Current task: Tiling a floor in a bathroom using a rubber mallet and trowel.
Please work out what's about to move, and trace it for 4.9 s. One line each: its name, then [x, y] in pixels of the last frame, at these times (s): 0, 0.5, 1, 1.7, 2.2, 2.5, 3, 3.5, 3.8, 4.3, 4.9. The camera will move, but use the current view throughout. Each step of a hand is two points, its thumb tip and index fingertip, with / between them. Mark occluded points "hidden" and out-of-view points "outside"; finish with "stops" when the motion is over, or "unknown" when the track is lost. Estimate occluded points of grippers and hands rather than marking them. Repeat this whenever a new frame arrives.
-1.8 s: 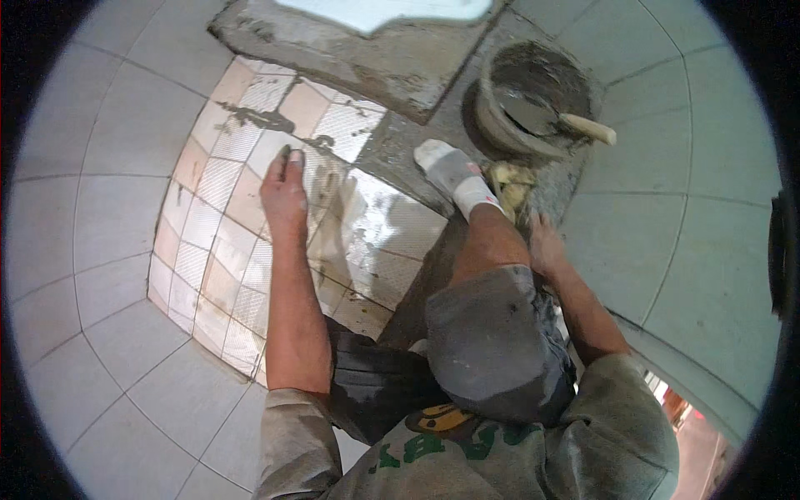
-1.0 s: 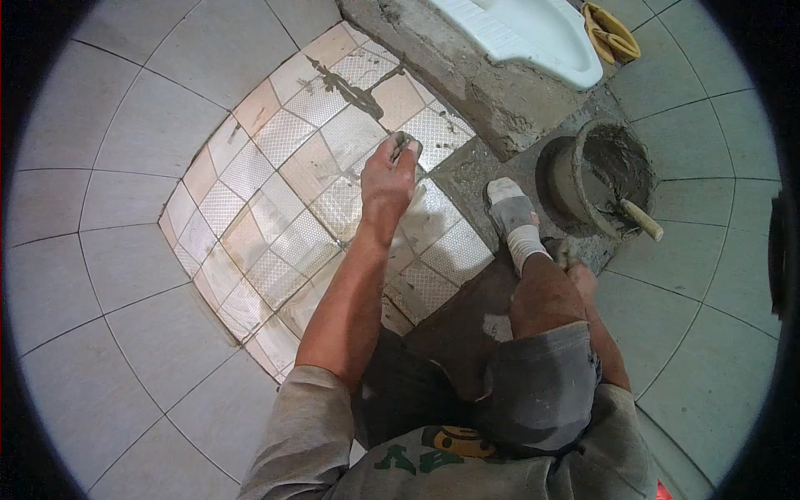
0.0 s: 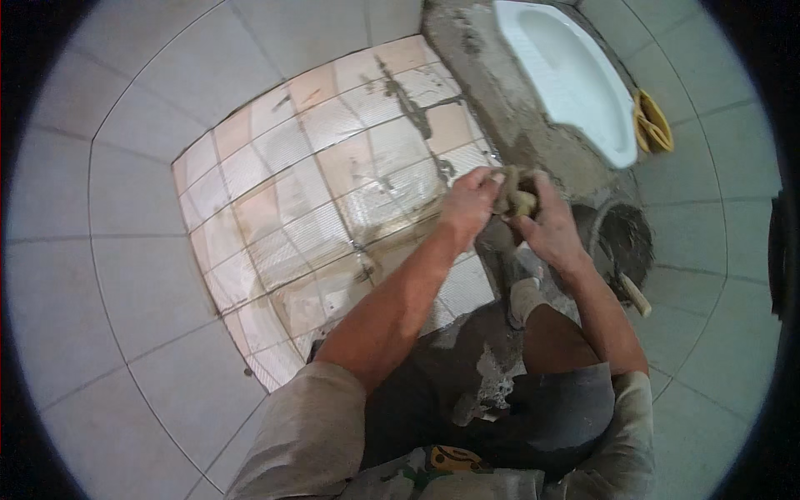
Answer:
mortar-stained yellow rag: [515, 194] [537, 192] [499, 200] [432, 89] [371, 62] [370, 74] [390, 102] [410, 128] [418, 141] [433, 163] [447, 190]
left hand: [500, 178]/[502, 183] [519, 193]/[514, 192] [478, 198]/[480, 196] [340, 278]/[338, 272] [368, 297]/[359, 293] [363, 278]/[349, 272] [351, 263]/[335, 250] [368, 275]/[353, 259] [378, 288]/[365, 273] [382, 300]/[371, 280] [399, 306]/[387, 286]
right hand: [515, 215]/[525, 175] [535, 197]/[535, 180] [499, 240]/[500, 192] [438, 89]/[435, 76] [377, 56]/[375, 53] [378, 67]/[375, 68] [403, 98]/[398, 100] [428, 127]/[420, 123] [436, 141]/[427, 135] [448, 163]/[438, 158] [461, 192]/[456, 189]

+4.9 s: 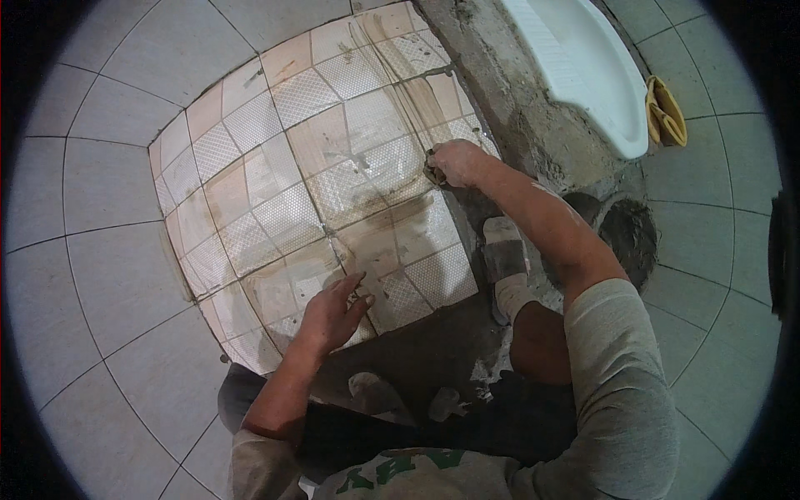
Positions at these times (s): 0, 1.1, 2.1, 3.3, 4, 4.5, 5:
mortar-stained yellow rag: [435, 167] [615, 214] [559, 228] [439, 107] [413, 68] [430, 67] [445, 82]
left hand: [369, 299]/[358, 275] [432, 289]/[425, 247] [414, 281]/[401, 236] [395, 284]/[382, 239] [428, 299]/[421, 253] [427, 288]/[416, 252] [416, 284]/[405, 254]
right hand: [447, 172]/[443, 168] [645, 236]/[631, 191] [570, 244]/[566, 226] [447, 121]/[440, 104] [403, 73]/[407, 58] [422, 71]/[425, 69] [423, 88]/[428, 82]

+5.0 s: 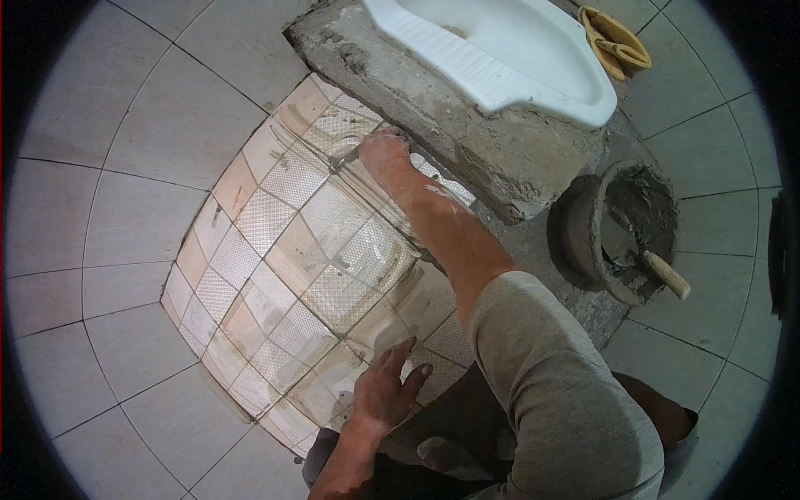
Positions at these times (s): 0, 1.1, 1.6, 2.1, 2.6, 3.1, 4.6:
mortar-stained yellow rag: [388, 136] [446, 180] [453, 185] [461, 188] [481, 214] [501, 219] [522, 242]
left hand: [426, 370]/[409, 342] [437, 376]/[421, 344] [448, 375]/[432, 340] [457, 376]/[440, 341] [467, 377]/[450, 339] [497, 383]/[481, 342] [478, 340]/[457, 313]
right hand: [369, 153]/[372, 144] [416, 186]/[423, 172] [431, 196]/[436, 184] [439, 205]/[441, 197] [484, 236]/[482, 228] [526, 232]/[508, 207] [540, 241]/[528, 216]

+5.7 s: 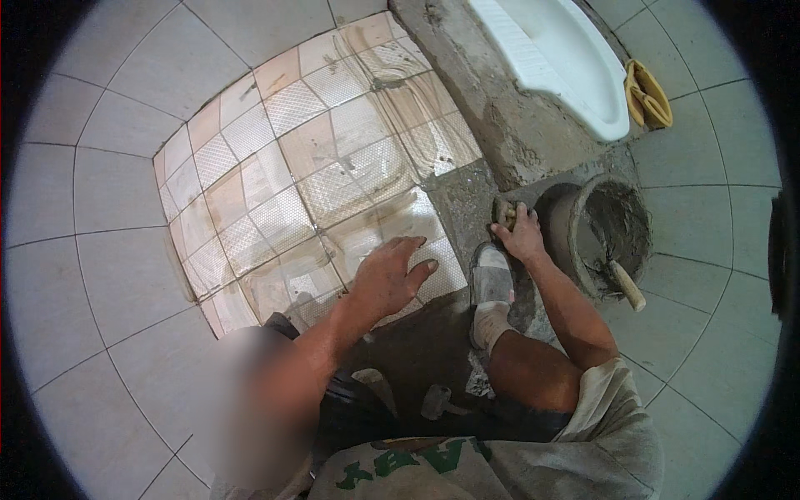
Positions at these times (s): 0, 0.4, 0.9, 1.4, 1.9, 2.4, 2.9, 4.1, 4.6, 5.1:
mortar-stained yellow rag: [506, 214] [495, 184] [402, 66] [380, 78] [389, 104] [422, 157] [433, 182] [505, 212] [507, 234] [502, 233]
left hand: [432, 266]/[418, 241] [406, 274]/[393, 246] [435, 305]/[423, 255] [394, 301]/[379, 258] [404, 293]/[390, 253] [411, 286]/[399, 257] [430, 296]/[420, 269] [450, 277]/[439, 248] [446, 263]/[429, 237] [436, 246]/[419, 224]
right hand: [496, 229]/[520, 205] [510, 190]/[506, 169] [415, 66]/[414, 50] [391, 81]/[387, 70] [405, 107]/[392, 100] [435, 162]/[425, 152] [447, 191]/[436, 183] [514, 222]/[520, 202] [514, 239]/[528, 228] [511, 243]/[518, 231]

